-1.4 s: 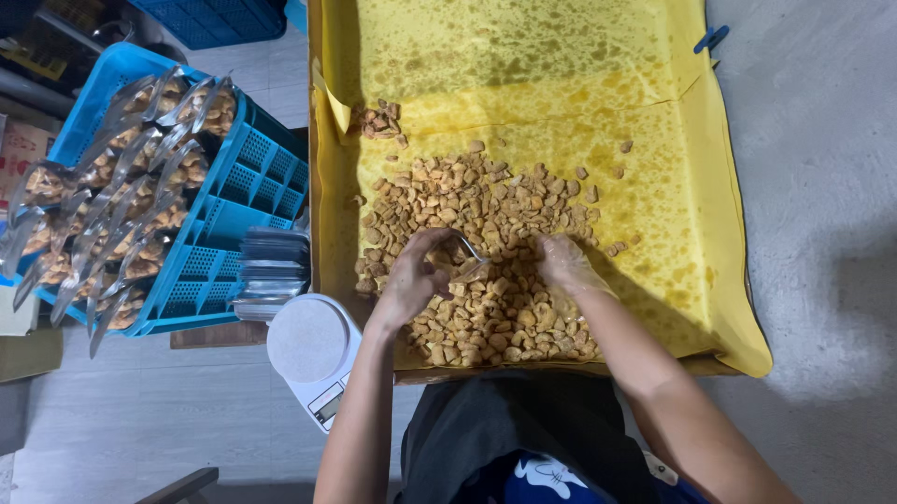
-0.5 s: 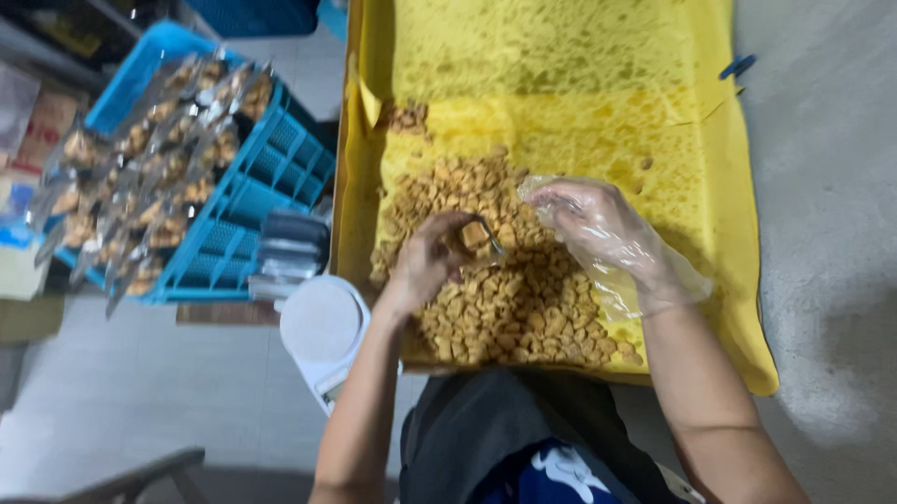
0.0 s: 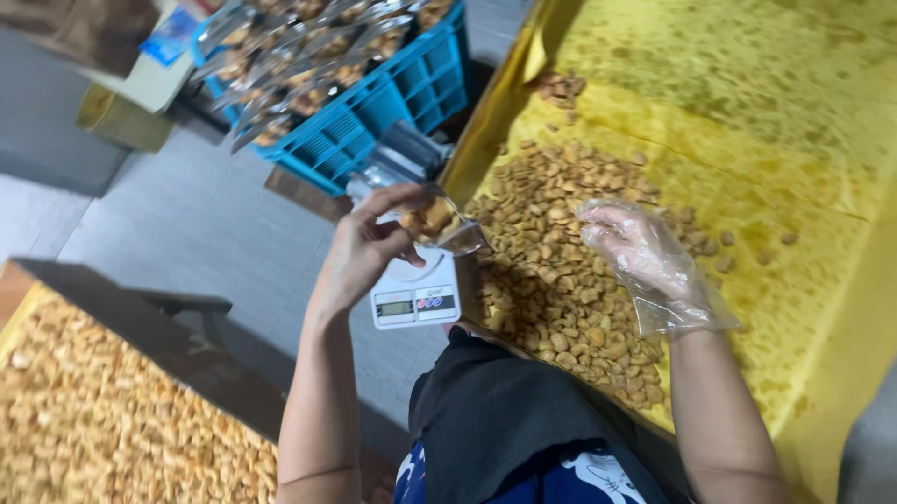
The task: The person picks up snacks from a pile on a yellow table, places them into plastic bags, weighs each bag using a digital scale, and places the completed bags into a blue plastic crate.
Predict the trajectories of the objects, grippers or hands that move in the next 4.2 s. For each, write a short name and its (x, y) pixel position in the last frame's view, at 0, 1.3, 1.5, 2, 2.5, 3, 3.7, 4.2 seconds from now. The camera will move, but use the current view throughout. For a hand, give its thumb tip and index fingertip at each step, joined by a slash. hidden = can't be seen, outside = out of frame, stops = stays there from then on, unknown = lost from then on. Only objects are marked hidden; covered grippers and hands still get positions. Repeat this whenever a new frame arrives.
clear and silver snack pouch: (439, 224) (370, 233) (377, 229) (366, 241) (393, 213) (448, 177) (506, 223) (564, 170)
left hand: (408, 235)/(419, 191) (346, 247)/(313, 208) (355, 253)/(337, 233) (352, 247)/(343, 244) (386, 231)/(383, 216) (416, 108)/(386, 114) (495, 160)/(469, 157) (535, 167)/(533, 147)
right hand: (587, 232)/(582, 216) (587, 223)/(512, 195) (397, 217)/(374, 185) (385, 213)/(355, 201) (552, 216)/(543, 194) (568, 262)/(546, 240) (623, 250)/(594, 227) (598, 221)/(571, 215)

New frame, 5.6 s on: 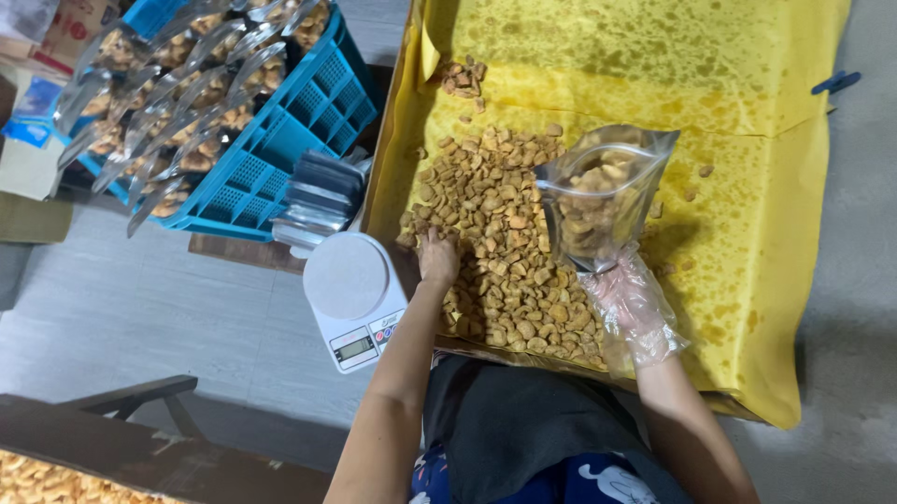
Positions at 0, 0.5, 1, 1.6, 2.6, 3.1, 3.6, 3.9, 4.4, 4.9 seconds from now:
clear and silver snack pouch: (600, 199) (578, 197) (523, 210) (501, 227) (469, 328) (479, 324) (468, 322) (420, 299) outside (143, 8)
left hand: (457, 249)/(456, 238) (450, 187)/(445, 174) (515, 192)/(523, 167) (484, 192)/(472, 187) (458, 242)/(456, 233) (454, 264)/(442, 256) (402, 277)/(396, 251) (365, 257)/(378, 230) outside (121, 8)/outside
right hand: (623, 250)/(605, 229) (614, 242)/(597, 233) (570, 238)/(544, 228) (590, 275)/(554, 272) (482, 258)/(467, 251) (500, 243)/(487, 249) (474, 243)/(459, 239) (402, 218)/(391, 221) outside outside

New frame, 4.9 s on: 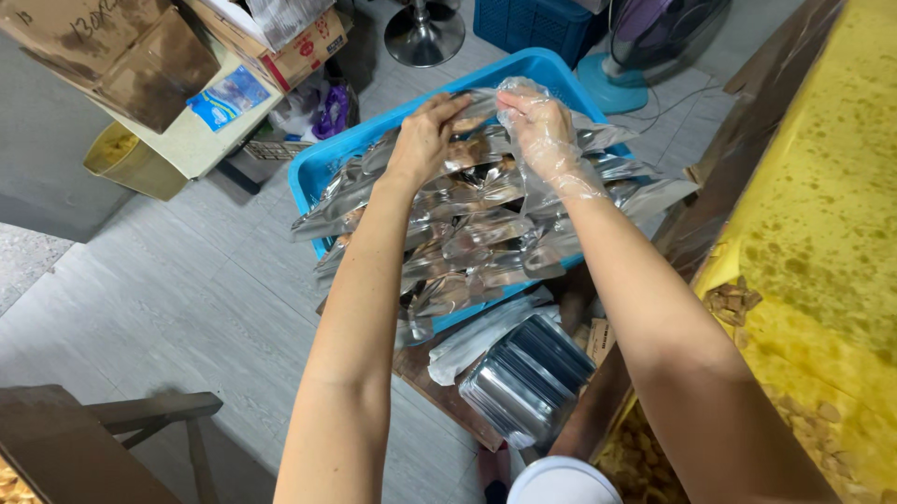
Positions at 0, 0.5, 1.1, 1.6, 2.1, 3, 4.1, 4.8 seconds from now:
clear and silver snack pouch: hidden hidden hidden hidden (459, 402) outside outside outside
left hand: (449, 122)/(466, 96) (438, 160)/(435, 147) (477, 398)/(474, 384) (485, 399)/(490, 394) (458, 425)/(458, 423) outside outside outside/(736, 470)
right hand: (510, 112)/(500, 96) (542, 148)/(534, 111) (558, 367)/(549, 351) (584, 410)/(574, 394) (666, 470)/(650, 444) outside outside outside

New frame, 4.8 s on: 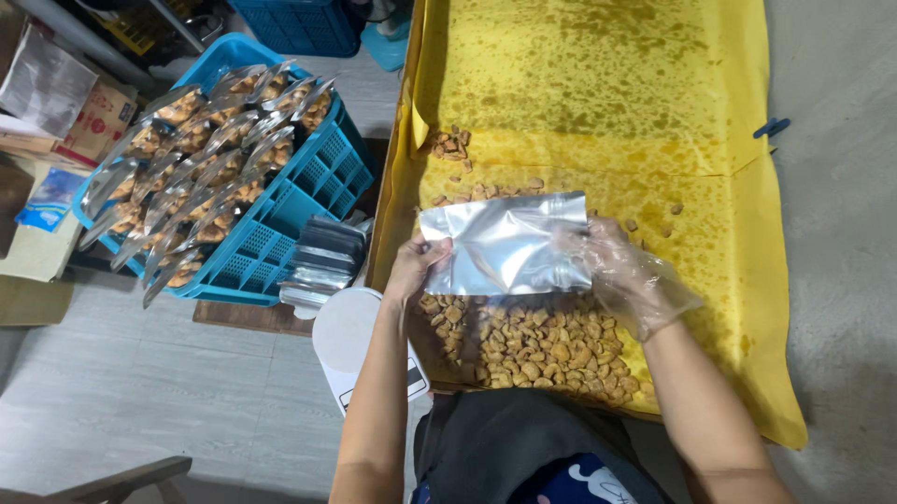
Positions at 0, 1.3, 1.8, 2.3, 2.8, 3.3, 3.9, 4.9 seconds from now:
clear and silver snack pouch: (505, 245) (529, 242) (503, 236) (433, 211) (423, 209) (416, 223) (510, 262) (498, 281)
left hand: (450, 240)/(450, 233) (466, 231)/(476, 236) (483, 255)/(498, 248) (403, 239)/(422, 181) (396, 230)/(413, 178) (393, 245)/(408, 193) (507, 281)/(502, 234) (499, 301)/(487, 242)
right hand: (554, 234)/(537, 226) (580, 239)/(568, 227) (513, 250)/(501, 234) (482, 254)/(482, 230) (397, 281)/(387, 267) (453, 290)/(440, 280) (561, 212)/(554, 188) (571, 185)/(551, 180)

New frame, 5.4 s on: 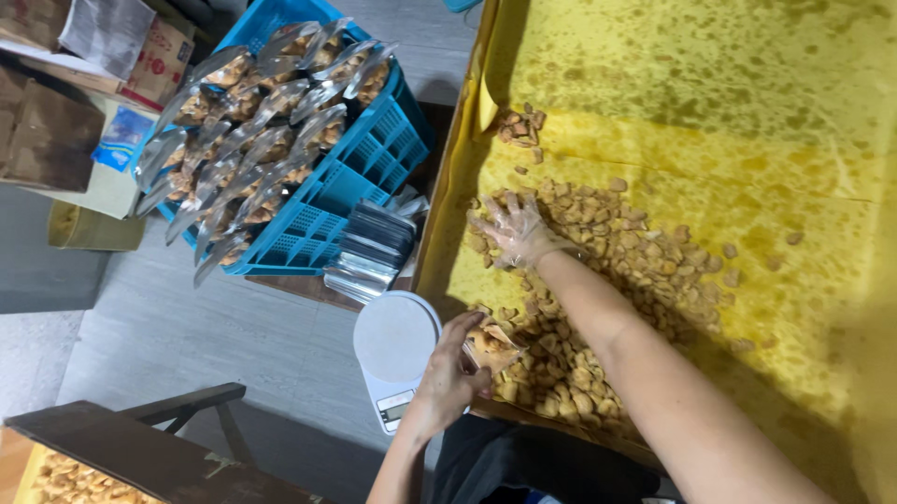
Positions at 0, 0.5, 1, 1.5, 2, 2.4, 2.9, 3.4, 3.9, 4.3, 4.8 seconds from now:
clear and silver snack pouch: (491, 347) (474, 327) (481, 320) (540, 284) (507, 327) (481, 335) (471, 324) (471, 308) (492, 274) (511, 267) (497, 290)
left hand: (484, 377)/(482, 314) (466, 357)/(462, 301) (472, 348)/(467, 290) (540, 312)/(524, 256) (498, 353)/(495, 293) (475, 354)/(469, 300) (469, 346)/(461, 296) (464, 330)/(459, 280) (488, 301)/(478, 243) (513, 288)/(495, 233) (492, 312)/(487, 257)
right hand: (490, 265)/(473, 213) (487, 273)/(469, 241) (510, 224)/(504, 233) (586, 212)/(536, 221) (576, 248)/(574, 223) (531, 282)/(524, 263) (537, 235)/(518, 221) (484, 242)/(481, 231) (531, 204)/(529, 184) (511, 241)/(499, 233) (572, 143)/(571, 134)

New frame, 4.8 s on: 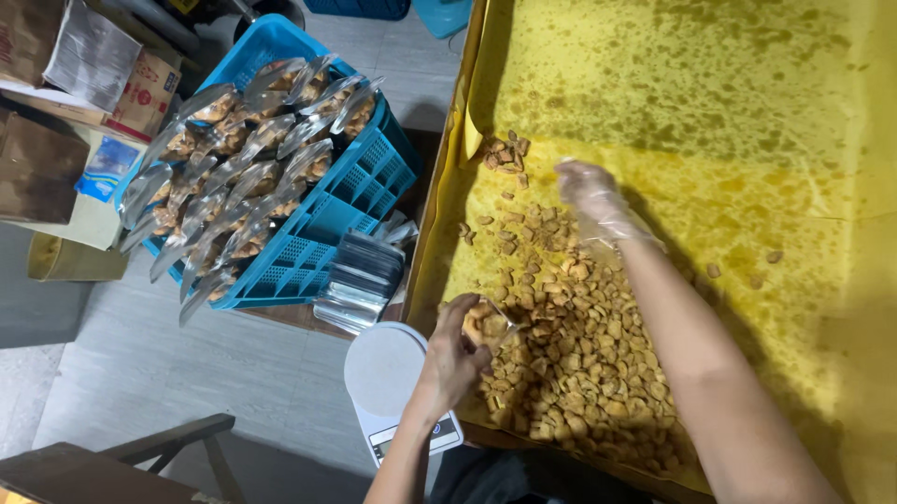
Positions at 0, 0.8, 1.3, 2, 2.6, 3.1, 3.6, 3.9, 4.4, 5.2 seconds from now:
clear and silver snack pouch: (488, 326) (467, 323) (463, 323) (486, 284) (522, 331) (500, 344) (495, 335) (491, 334) (500, 313) (603, 332)
left hand: (483, 349)/(476, 293) (464, 345)/(450, 295) (461, 345)/(448, 295) (486, 307)/(469, 257) (505, 358)/(508, 305) (486, 364)/(486, 313) (482, 356)/(484, 306) (478, 354)/(478, 305) (494, 333)/(491, 275) (584, 342)/(594, 304)
right hand: (556, 173)/(555, 164) (503, 202)/(502, 210) (475, 241)/(462, 218) (496, 257)/(481, 243) (617, 205)/(612, 196) (557, 251)/(549, 221) (567, 226)/(565, 219) (525, 212)/(531, 212) (579, 194)/(554, 203) (787, 239)/(754, 229)

